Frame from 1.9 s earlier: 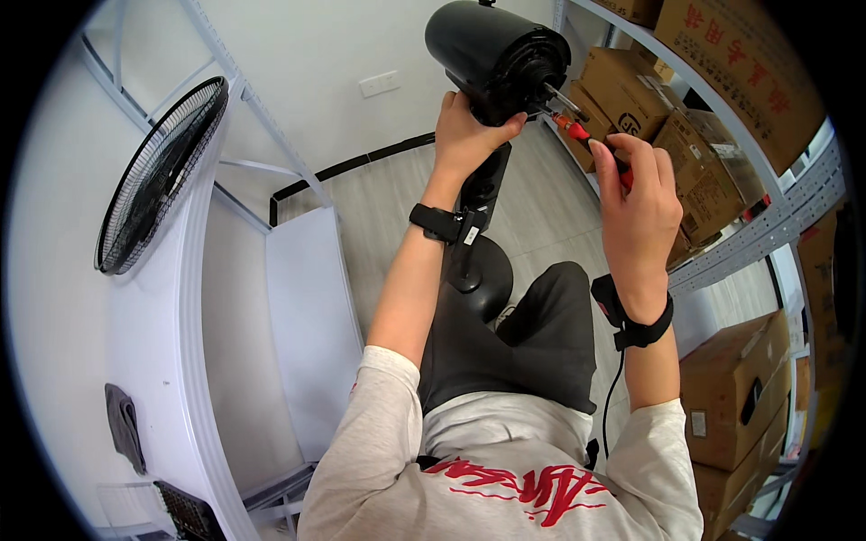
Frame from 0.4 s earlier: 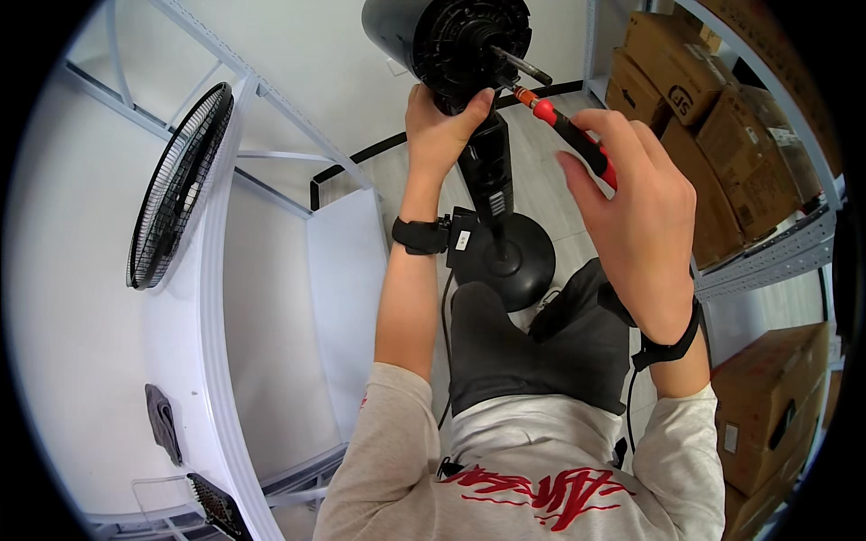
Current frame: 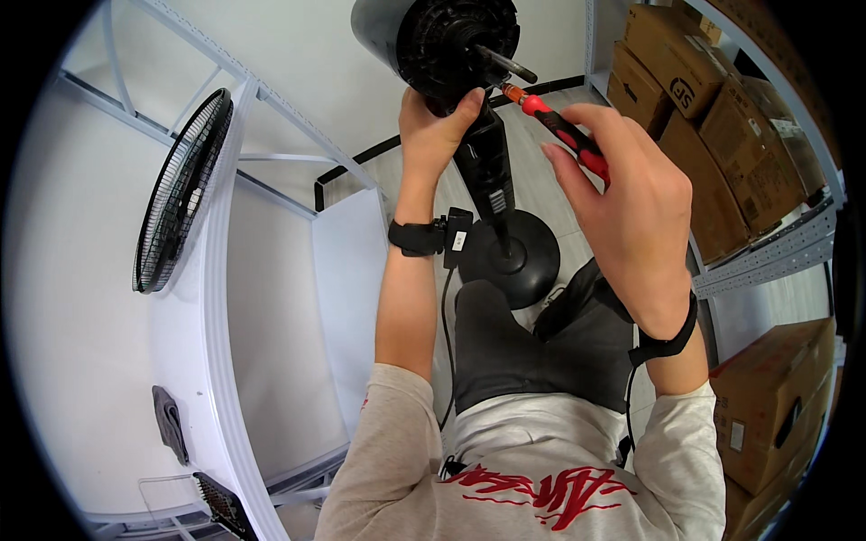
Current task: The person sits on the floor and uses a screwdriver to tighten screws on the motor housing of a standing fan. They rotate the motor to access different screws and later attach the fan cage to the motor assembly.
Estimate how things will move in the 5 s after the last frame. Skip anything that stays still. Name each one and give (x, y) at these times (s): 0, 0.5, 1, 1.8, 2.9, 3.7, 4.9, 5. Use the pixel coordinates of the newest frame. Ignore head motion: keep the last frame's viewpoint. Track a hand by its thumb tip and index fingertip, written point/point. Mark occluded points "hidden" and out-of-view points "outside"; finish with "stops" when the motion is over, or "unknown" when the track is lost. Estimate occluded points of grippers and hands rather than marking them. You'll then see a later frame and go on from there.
red and black screwdriver: (548, 116) (547, 119) (550, 121) (522, 237) (525, 247) (589, 114) (567, 71) (570, 71)
black standing fan with bare motor head: (440, 41) (438, 40) (439, 38) (426, 45) (426, 45) (426, 45) (419, 47) (417, 48)
left hand: (480, 92)/(460, 77) (481, 94)/(457, 72) (480, 94)/(458, 73) (460, 209)/(468, 208) (469, 215)/(478, 211) (427, 145)/(406, 129) (482, 129)/(455, 114) (481, 130)/(453, 114)
right hand: (558, 140)/(576, 130) (558, 145)/(577, 128) (556, 145)/(579, 137) (529, 244)/(537, 234) (529, 258)/(536, 245) (608, 155)/(618, 128) (593, 107)/(597, 71) (592, 107)/(601, 76)

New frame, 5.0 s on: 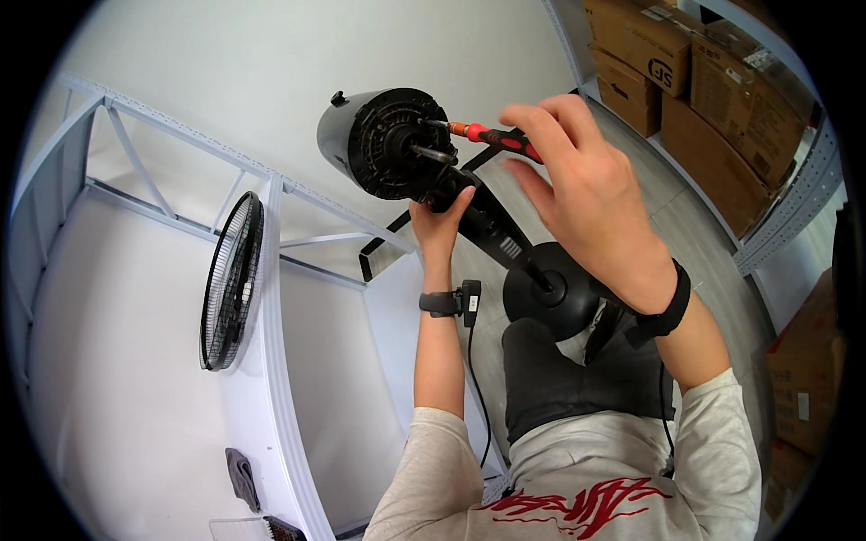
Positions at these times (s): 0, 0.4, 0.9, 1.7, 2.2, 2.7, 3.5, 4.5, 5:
red and black screwdriver: (490, 135) (491, 132) (488, 134) (484, 133) (485, 136) (484, 134) (487, 138) (520, 267) (523, 269)
black standing fan with bare motor head: (387, 142) (393, 139) (390, 137) (392, 135) (393, 135) (395, 135) (405, 129) (415, 116) (415, 116)
left hand: (472, 189)/(447, 180) (437, 181)/(405, 172) (413, 172)/(413, 170) (416, 172)/(415, 168) (416, 172)/(414, 169) (417, 171)/(417, 169) (432, 170)/(431, 179) (462, 250)/(473, 247) (472, 253)/(480, 244)
right hand: (523, 156)/(515, 128) (517, 152)/(519, 133) (514, 160)/(520, 129) (515, 155)/(518, 130) (514, 154)/(518, 135) (512, 155)/(515, 130) (520, 155)/(516, 135) (536, 278)/(535, 264) (539, 280)/(538, 267)

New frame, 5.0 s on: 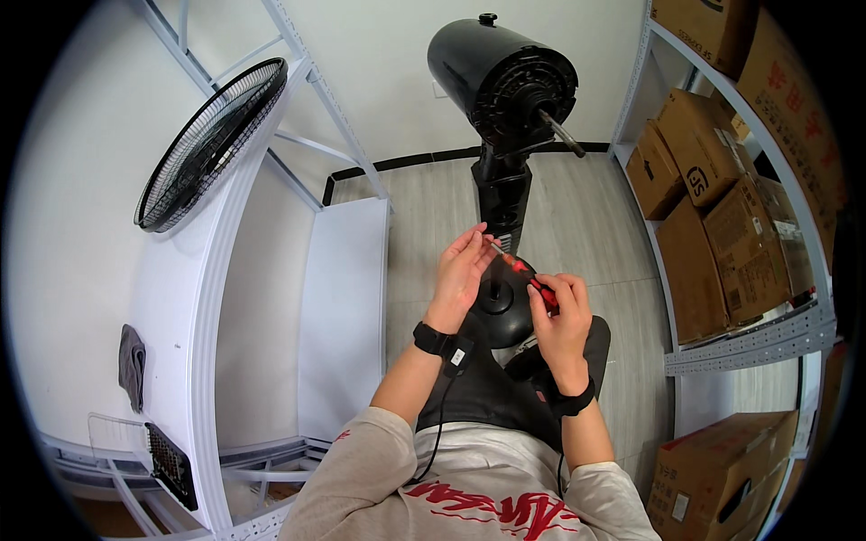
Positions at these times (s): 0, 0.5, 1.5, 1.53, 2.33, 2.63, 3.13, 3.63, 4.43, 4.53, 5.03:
red and black screwdriver: (525, 272) (526, 276) (521, 279) (521, 279) (525, 279) (524, 280) (565, 251) (569, 190) (559, 167) (561, 170) (559, 176)
left hand: (474, 232)/(484, 228) (476, 236)/(486, 233) (471, 232)/(479, 229) (471, 232)/(478, 228) (469, 231)/(479, 226) (471, 230)/(483, 228) (484, 176)/(499, 167) (506, 124)/(480, 35) (512, 128)/(523, 37) stops
right hand: (533, 289)/(541, 277) (536, 292)/(544, 280) (528, 298)/(533, 288) (529, 298)/(534, 287) (533, 299)/(539, 288) (531, 300)/(533, 289) (571, 279)/(582, 264) (580, 227)/(588, 207) (577, 209)/(585, 183) (572, 203)/(588, 173) (568, 205)/(585, 194)

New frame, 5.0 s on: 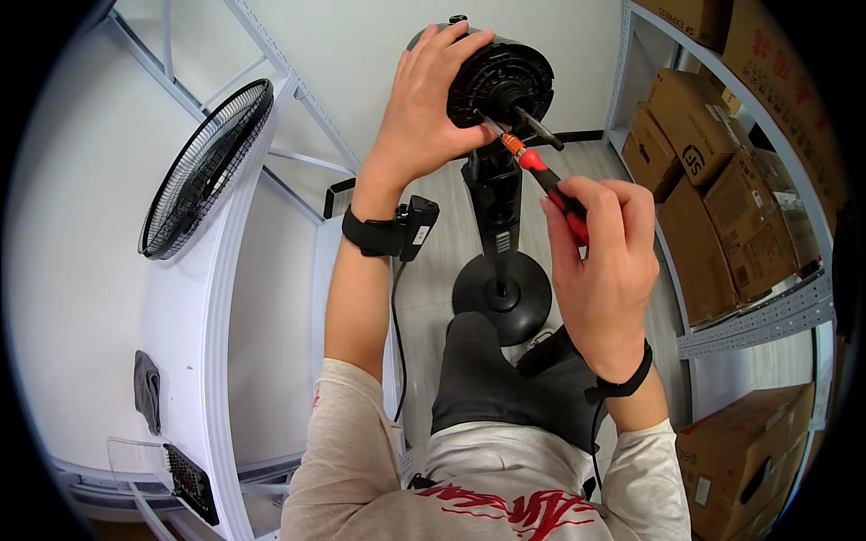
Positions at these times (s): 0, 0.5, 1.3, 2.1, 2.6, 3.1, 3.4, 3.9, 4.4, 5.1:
red and black screwdriver: (540, 170) (537, 169) (538, 171) (540, 172) (587, 211) (626, 195) (588, 147) (580, 135) stops
black standing fan with bare motor head: (490, 80) (491, 80) hidden (489, 78) (483, 84) (477, 93) (477, 93) (481, 91) stops
right hand: (553, 199)/(567, 186) (551, 208)/(574, 195) (551, 209)/(579, 206) (549, 199)/(573, 194) (596, 246)/(616, 227) (631, 230)/(655, 210) (601, 177)/(621, 156) (596, 165)/(610, 142) (585, 162)/(605, 140) (587, 164)/(609, 145)

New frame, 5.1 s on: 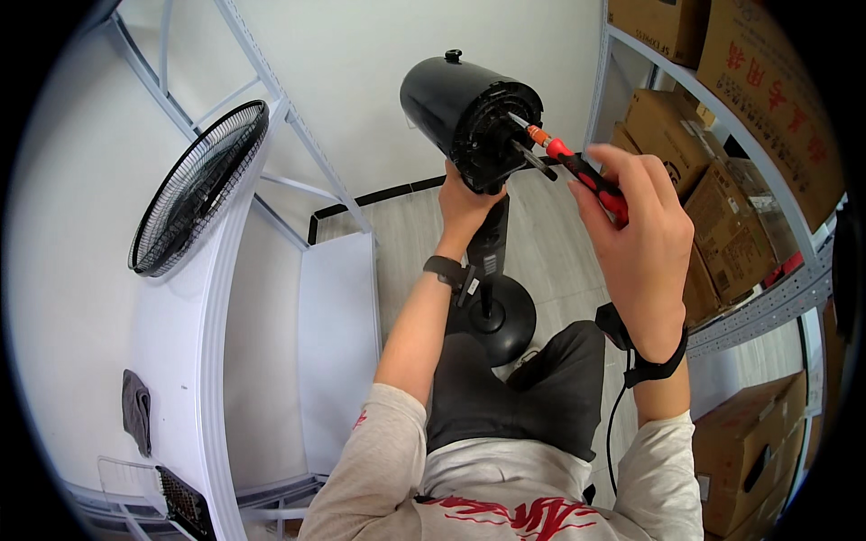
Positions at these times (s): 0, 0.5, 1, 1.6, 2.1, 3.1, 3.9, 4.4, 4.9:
red and black screwdriver: (568, 158) (586, 164) (587, 176) (585, 173) (584, 177) (585, 169) (593, 181) (562, 209) (563, 205)
left hand: (505, 184)/(468, 156) (502, 181)/(463, 152) (499, 177)/(475, 163) (498, 178)/(478, 165) (498, 177)/(477, 165) (501, 178)/(483, 167) (500, 178)/(480, 166) (501, 179)/(471, 160) (498, 178)/(481, 166)
right hand: (576, 183)/(596, 166) (598, 186)/(615, 170) (595, 197)/(609, 180) (594, 197)/(607, 179) (591, 197)/(606, 181) (594, 185)/(611, 171) (600, 204)/(613, 187) (572, 227)/(582, 212) (579, 222)/(577, 210)

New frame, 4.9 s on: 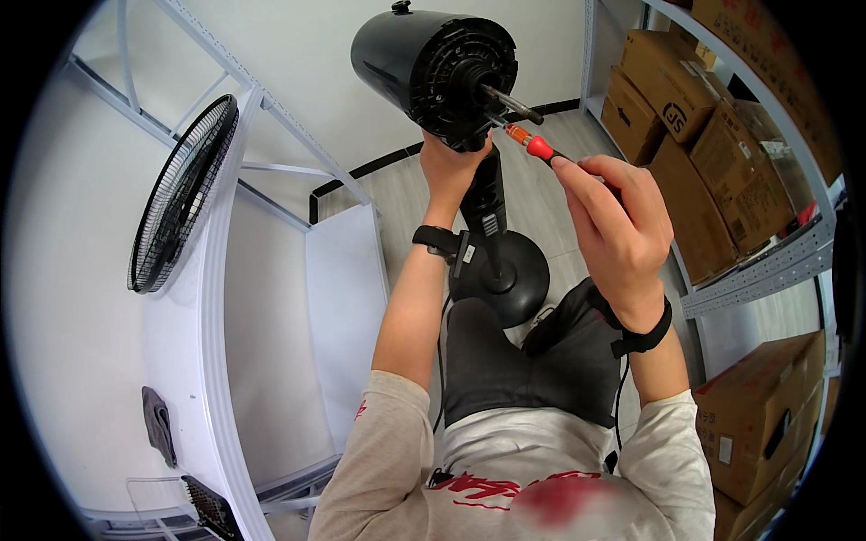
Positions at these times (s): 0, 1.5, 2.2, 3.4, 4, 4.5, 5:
right hand: (575, 175)/(569, 162) (561, 182)/(574, 163) (561, 184)/(578, 160) (563, 177)/(581, 162) (573, 192)/(587, 175) (569, 180)/(580, 162) (565, 173)/(577, 155)

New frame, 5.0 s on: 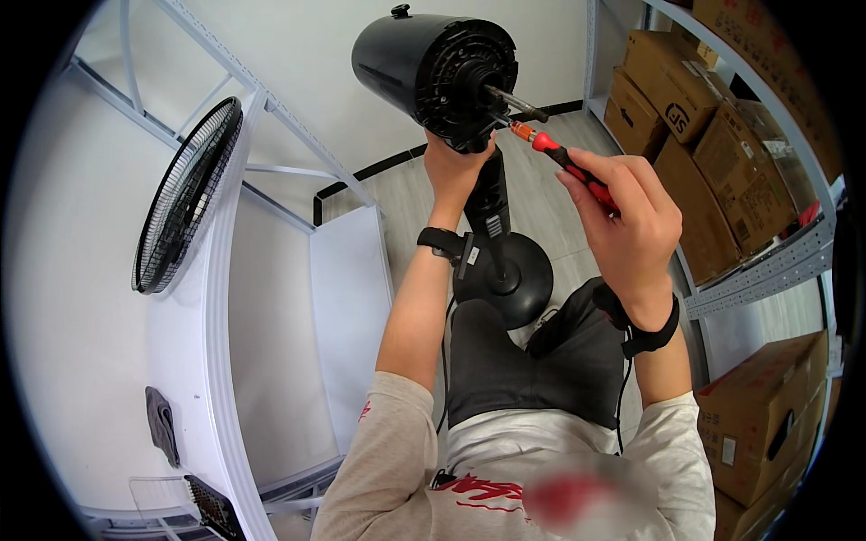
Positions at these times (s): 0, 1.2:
red and black screwdriver: (556, 151) (537, 155)
left hand: (487, 133)/(467, 122) (489, 149)/(448, 109)

